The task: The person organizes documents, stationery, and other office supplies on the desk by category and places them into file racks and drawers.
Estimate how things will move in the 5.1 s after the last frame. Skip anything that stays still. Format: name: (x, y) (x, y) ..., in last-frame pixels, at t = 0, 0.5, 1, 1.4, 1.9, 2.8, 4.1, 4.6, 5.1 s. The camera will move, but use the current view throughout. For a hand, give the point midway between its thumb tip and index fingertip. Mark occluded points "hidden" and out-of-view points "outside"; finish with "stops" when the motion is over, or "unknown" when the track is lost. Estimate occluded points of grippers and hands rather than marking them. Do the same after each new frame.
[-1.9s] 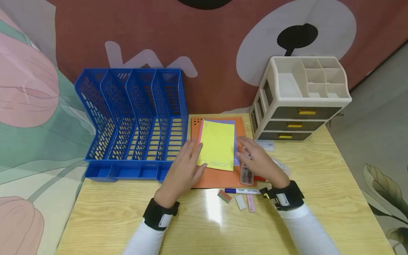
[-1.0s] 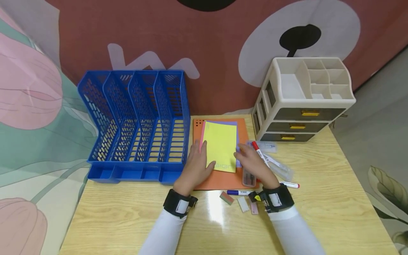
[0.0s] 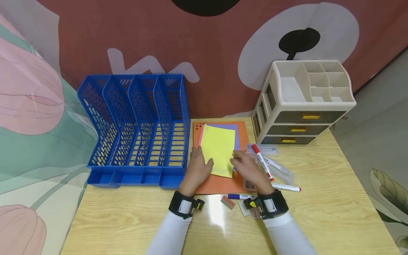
yellow notebook: (217, 150) (217, 150) (213, 152) (213, 152) (213, 150) (201, 155) (143, 133) (152, 122) (163, 121)
left hand: (207, 152) (205, 145) (203, 146) (203, 147) (201, 146) (199, 159) (145, 142) (153, 133) (162, 129)
right hand: (234, 155) (233, 155) (232, 155) (232, 154) (230, 155) (223, 157) (255, 158) (266, 161) (268, 160)

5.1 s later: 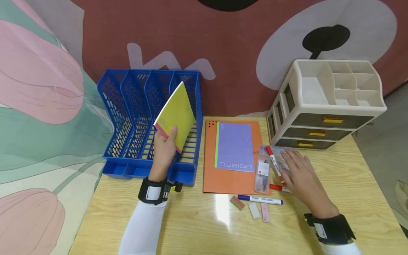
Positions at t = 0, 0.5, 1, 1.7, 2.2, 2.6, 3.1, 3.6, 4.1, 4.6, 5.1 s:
yellow notebook: (177, 118) (182, 114) (187, 112) (191, 114) stops
left hand: (176, 125) (182, 121) (187, 119) (194, 122) (195, 118) (195, 116) (193, 119) (187, 116) (189, 122) (200, 133) (217, 141)
right hand: (282, 164) (281, 165) (284, 164) (287, 163) (289, 163) (287, 162) (282, 160) (276, 156) (267, 154) (258, 151) (253, 144)

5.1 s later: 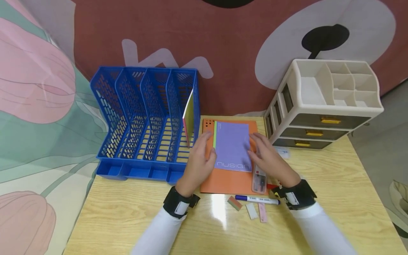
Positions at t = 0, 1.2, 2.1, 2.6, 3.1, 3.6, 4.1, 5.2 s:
left hand: (215, 141) (216, 140) (219, 139) (222, 139) (221, 136) (220, 133) (226, 141) (220, 145)
right hand: (251, 144) (248, 143) (247, 143) (247, 142) (246, 140) (245, 140) (245, 142) (240, 144)

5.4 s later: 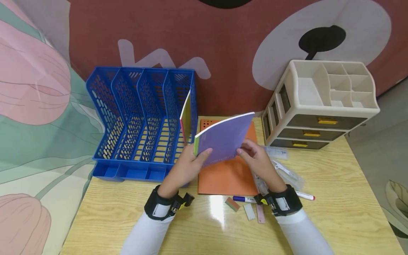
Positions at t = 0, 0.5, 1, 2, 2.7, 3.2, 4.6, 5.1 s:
purple notebook: (223, 140) (203, 134) (170, 125) (143, 127) (152, 114) (162, 112) (177, 107) (178, 107)
left hand: (215, 145) (197, 139) (168, 133) (141, 131) (152, 122) (162, 119) (179, 120) (181, 121)
right hand: (238, 147) (241, 147) (247, 149) (253, 152) (258, 155) (260, 157) (277, 168) (276, 170)

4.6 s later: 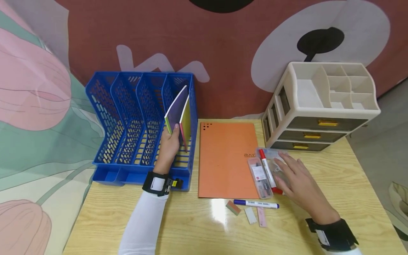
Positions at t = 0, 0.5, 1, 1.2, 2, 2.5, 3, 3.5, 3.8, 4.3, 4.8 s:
purple notebook: (177, 110) (178, 110) (180, 115) (181, 115) (183, 116) (182, 117) stops
left hand: (179, 123) (181, 124) (184, 129) (184, 128) (186, 132) (182, 130) (176, 137) (189, 147) (203, 151) (211, 151) (210, 150)
right hand: (277, 171) (277, 172) (275, 171) (276, 171) (274, 173) (274, 171) (269, 170) (263, 165) (253, 163) (240, 165) (237, 166)

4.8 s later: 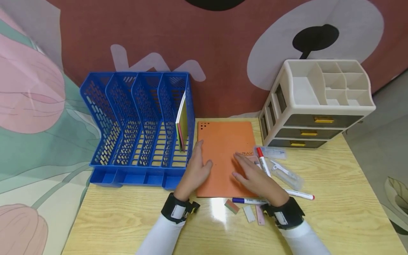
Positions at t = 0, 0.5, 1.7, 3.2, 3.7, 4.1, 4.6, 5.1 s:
orange folder: (227, 158) (227, 158) (227, 158) (230, 157) (227, 152) (229, 145) (229, 141) (230, 140)
small clear plastic case with label: (261, 173) (262, 171) (273, 172) (276, 171) (276, 171) hidden hidden hidden
white marker with red cap: (264, 164) (271, 166) (285, 173) (289, 178) stops
white marker with red cap: (298, 194) (298, 194) (307, 202) (313, 207) stops
clear plastic compass case: (286, 174) (289, 175) (301, 179) stops
left hand: (208, 149) (206, 150) (206, 153) (211, 149) (208, 145) (209, 140) (207, 142) (207, 145)
right hand: (235, 164) (236, 166) (245, 166) (248, 165) (248, 160) (258, 147) stops

